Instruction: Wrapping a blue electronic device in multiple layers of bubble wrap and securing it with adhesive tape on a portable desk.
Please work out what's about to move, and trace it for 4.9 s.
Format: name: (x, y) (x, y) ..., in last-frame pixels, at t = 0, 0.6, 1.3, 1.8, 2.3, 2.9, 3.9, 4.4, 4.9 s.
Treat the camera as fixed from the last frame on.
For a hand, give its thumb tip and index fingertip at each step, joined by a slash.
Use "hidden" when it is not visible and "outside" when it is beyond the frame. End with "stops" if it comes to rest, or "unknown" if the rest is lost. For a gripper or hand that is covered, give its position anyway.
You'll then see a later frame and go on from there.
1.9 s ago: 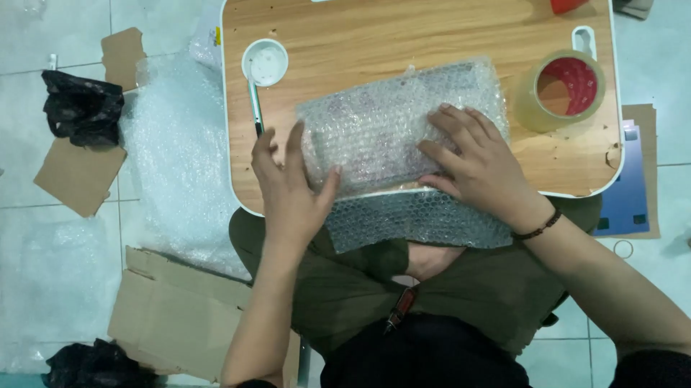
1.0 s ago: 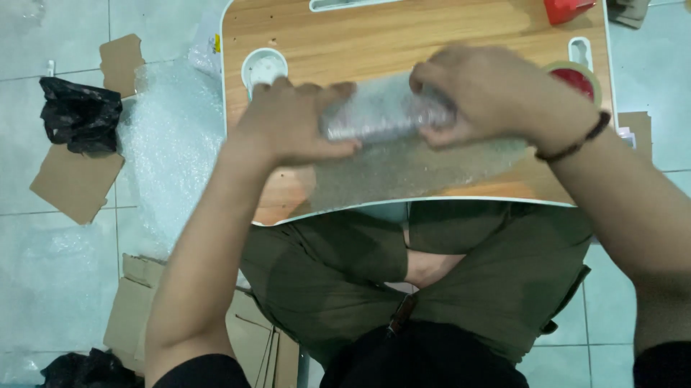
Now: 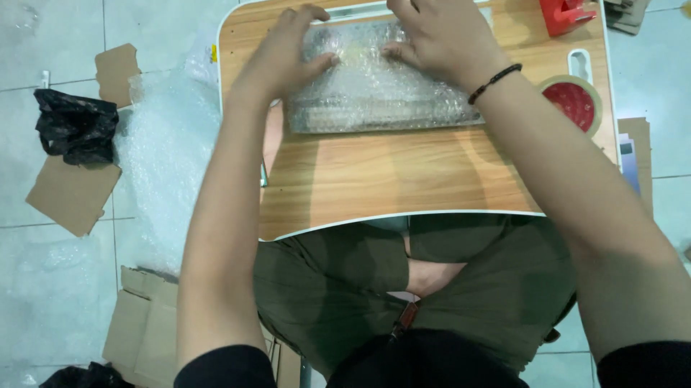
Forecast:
bubble-wrapped device: (389, 78) (392, 88) (386, 94) (384, 97) (385, 101) (392, 100) (390, 98) (393, 103) (408, 106)
clear packing tape roll: (567, 108) (567, 108) (567, 108) (567, 108) (567, 108) (567, 108) (567, 108) (567, 108) (563, 148)
left hand: (329, 63)/(325, 20) (383, 145)/(376, 84) (388, 150)/(330, 100) (385, 151)/(316, 103) (381, 157)/(318, 111) (380, 157)/(382, 113) (366, 160)/(328, 128) (372, 166)/(335, 130) (502, 234)/(476, 161)

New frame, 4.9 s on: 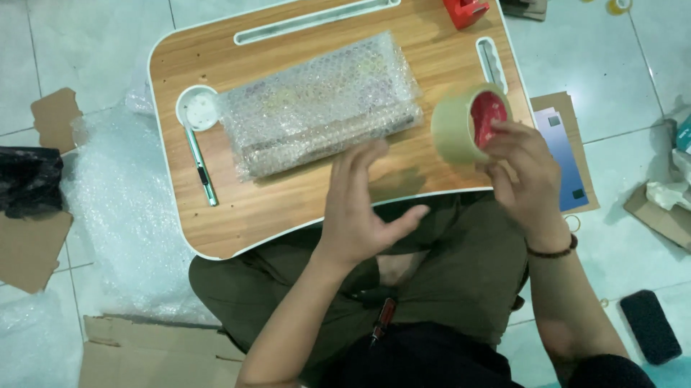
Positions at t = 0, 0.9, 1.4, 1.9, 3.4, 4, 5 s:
clear packing tape roll: (472, 124) (417, 180) (417, 214) (409, 188) (403, 164) (403, 163) (398, 167)
left hand: (423, 208)/(386, 146) (420, 210)/(399, 185) (394, 194)/(396, 193) (382, 130)/(389, 133) (378, 76)/(376, 76) (375, 74)/(374, 77) (378, 92)/(372, 69)
right hand: (484, 163)/(483, 155) (429, 213)/(429, 205) (415, 245)/(427, 228) (392, 244)/(408, 198) (402, 179)/(427, 137) (401, 158)/(411, 104) (395, 156)/(411, 107)

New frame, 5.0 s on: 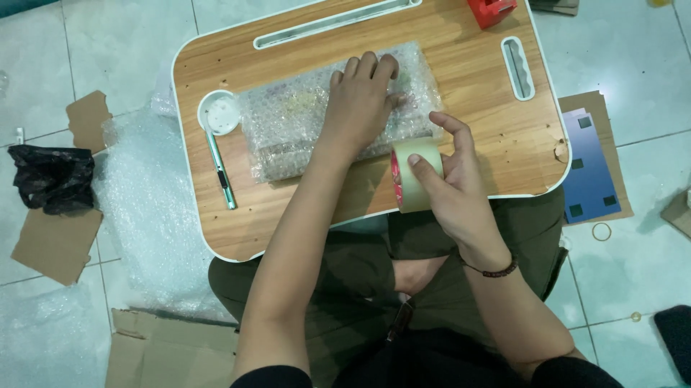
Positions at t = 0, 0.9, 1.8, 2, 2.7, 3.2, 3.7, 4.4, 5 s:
bubble-wrapped device: (339, 112) (339, 113) (342, 109) (344, 104) (349, 83) (345, 76) (338, 75) (336, 83) (344, 92)
clear packing tape roll: (418, 175) (417, 178) (432, 170) (435, 173) (430, 115) (424, 113) (416, 108) (418, 107) (427, 112)
left hand: (397, 96)/(391, 73) (382, 103)/(372, 95) (389, 135)/(407, 80) (393, 122)/(408, 69) (387, 72)/(404, 41) (382, 53)/(395, 37) (380, 44)/(391, 28) (409, 39)/(375, 49) (414, 41)/(386, 42)
right hand: (414, 163)/(431, 113) (415, 167)/(432, 119) (432, 164)/(452, 109) (436, 161)/(455, 110) (435, 99)/(436, 71) (425, 89)/(422, 69) (421, 71)/(410, 69) (420, 69)/(408, 71) (427, 81)/(422, 65)

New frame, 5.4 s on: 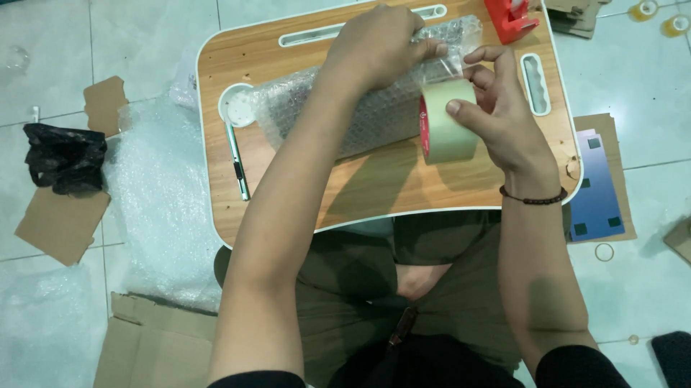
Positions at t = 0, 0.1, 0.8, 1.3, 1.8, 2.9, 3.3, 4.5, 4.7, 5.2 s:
bubble-wrapped device: (367, 92) (367, 92) (378, 97) (372, 96) (370, 92) (363, 98) (363, 97) (362, 107) (358, 108) (356, 142)
clear packing tape roll: (448, 121) (449, 120) (451, 128) (444, 132) (447, 135) (451, 135) (451, 135) (444, 158) (453, 156) (511, 117)
teal utility knife: (236, 161) (236, 161) (236, 161) (220, 149) (376, 107) (454, 86) (455, 85) (370, 70) (304, 68) (289, 127)
left hand: (441, 45)/(411, 49) (441, 45)/(411, 50) (210, 99)/(210, 101) (228, 174)/(220, 174) (340, 131)/(356, 96) (415, 94)/(416, 80) (422, 94)/(416, 82) (334, 89)/(339, 69) (304, 99)/(281, 87) (316, 188)/(282, 119)
right hand: (456, 107)/(473, 54) (454, 113)/(470, 49) (455, 124)/(451, 64) (449, 136)/(447, 65) (447, 141)/(449, 60) (447, 140)/(451, 59) (444, 140)/(451, 61) (442, 157)/(443, 83) (456, 159)/(462, 89) (484, 139)/(502, 67)

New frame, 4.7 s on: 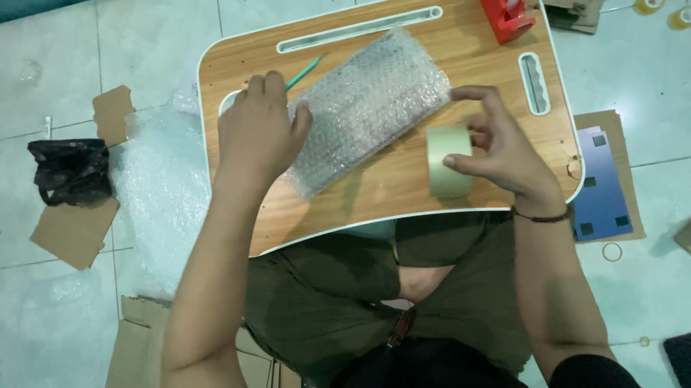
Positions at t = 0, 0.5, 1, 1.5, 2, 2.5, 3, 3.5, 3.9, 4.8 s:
bubble-wrapped device: (356, 113) (348, 148) (343, 146) (335, 143) (327, 143) (329, 144) (328, 148) (343, 150) (342, 156) (342, 156)
clear packing tape roll: (449, 161) (507, 121) (490, 127) (490, 127) (490, 127) (490, 127) (490, 127) (490, 127) (512, 121) (443, 171)
teal utility knife: (300, 75) (288, 133) (339, 100) (339, 102) (338, 101) (338, 100) (339, 103) (332, 93) (245, 84) (247, 112)
left hand: (301, 106)/(278, 95) (314, 193)/(281, 126) (369, 150)/(320, 104) (370, 148)/(320, 106) (367, 148)/(318, 106) (370, 148)/(317, 107) (366, 149)/(322, 115) (342, 126)/(320, 106) (237, 113)/(237, 107) (452, 218)/(434, 117)
right hand: (453, 164)/(458, 93) (482, 143)/(498, 71) (405, 105)/(385, 63) (404, 100)/(394, 82) (407, 100)/(399, 96) (392, 94)/(379, 58) (377, 121)/(396, 90) (398, 158)/(401, 133) (493, 152)/(519, 125) (458, 209)/(466, 195)

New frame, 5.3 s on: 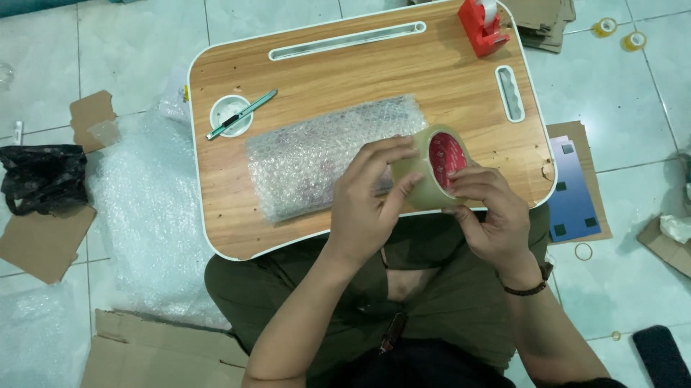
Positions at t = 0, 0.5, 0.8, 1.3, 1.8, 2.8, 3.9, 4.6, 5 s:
bubble-wrapped device: (337, 156) (337, 156) (337, 156) (337, 156) (343, 159) (360, 102) (372, 96) stops
clear packing tape roll: (432, 168) (429, 191) (428, 199) (401, 229) (303, 239) (332, 255) (378, 227) (352, 216) (351, 207)
left hand: (424, 176)/(418, 151) (393, 161)/(398, 167) (384, 167)/(394, 173) (374, 190)/(373, 178) (297, 260)/(304, 243) (326, 269)/(327, 258) (378, 198)/(379, 185) (328, 85)/(327, 87) (331, 87)/(329, 84)
right hand: (444, 202)/(449, 192) (424, 227)/(439, 203) (424, 229)/(445, 197) (401, 233)/(411, 177) (370, 158)/(350, 83) (384, 145)/(373, 126) (366, 263)/(370, 239) (345, 237)/(335, 207) (341, 221)/(332, 196)

